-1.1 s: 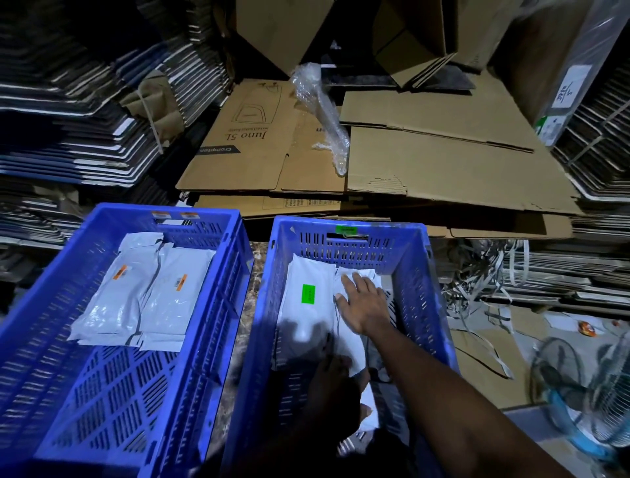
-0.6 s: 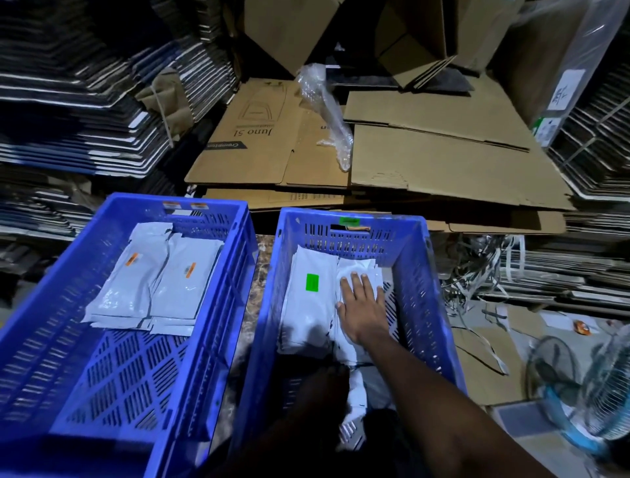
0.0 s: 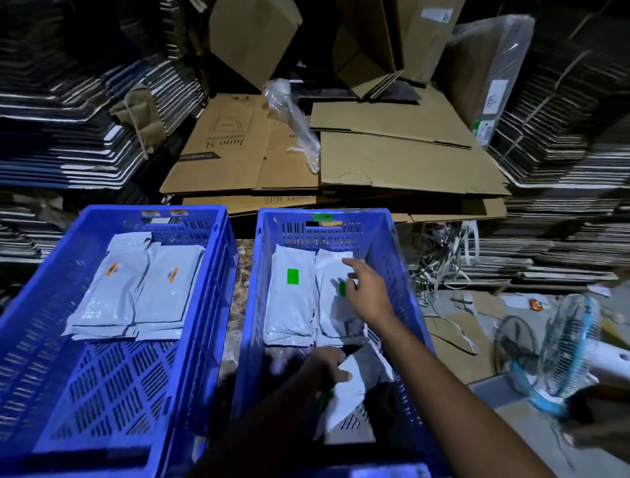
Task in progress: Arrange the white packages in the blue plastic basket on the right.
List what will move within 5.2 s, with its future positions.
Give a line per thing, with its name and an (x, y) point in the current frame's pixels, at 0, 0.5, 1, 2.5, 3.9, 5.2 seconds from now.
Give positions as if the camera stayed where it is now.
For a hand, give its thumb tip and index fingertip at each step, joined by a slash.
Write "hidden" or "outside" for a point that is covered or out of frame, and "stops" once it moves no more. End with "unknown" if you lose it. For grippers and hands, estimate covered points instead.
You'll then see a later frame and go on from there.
white package with green sticker: (346, 388) (332, 353) (324, 318) (332, 307) (334, 288) (335, 293)
left hand: (353, 378)/(335, 376) (337, 339)/(331, 328) (324, 287)/(319, 271) (314, 300)/(308, 293) (308, 297)/(299, 273) (304, 278)/(297, 262)
right hand: (349, 278)/(345, 260) (364, 291)/(371, 277) (352, 274)/(350, 282) (340, 296)/(349, 284) (326, 289)/(332, 260) (324, 269)/(330, 251)

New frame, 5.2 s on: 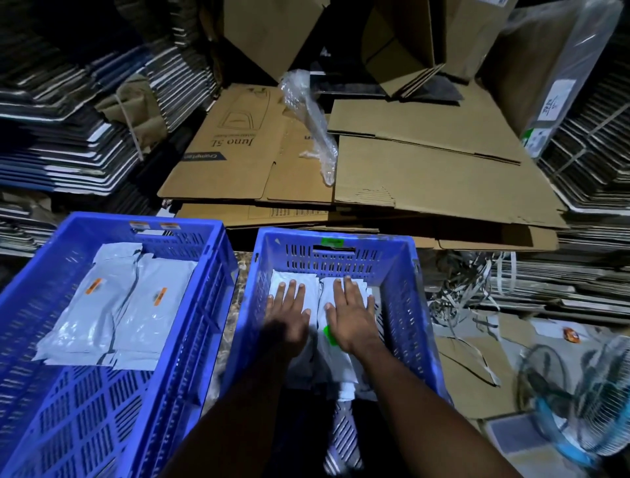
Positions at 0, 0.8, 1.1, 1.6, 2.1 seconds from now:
left hand: (307, 311)/(301, 289) (305, 336)/(296, 305) (298, 353)/(292, 311) outside/(273, 470) outside
right hand: (330, 303)/(340, 280) (332, 332)/(340, 300) (334, 339)/(347, 301) outside/(305, 476) outside

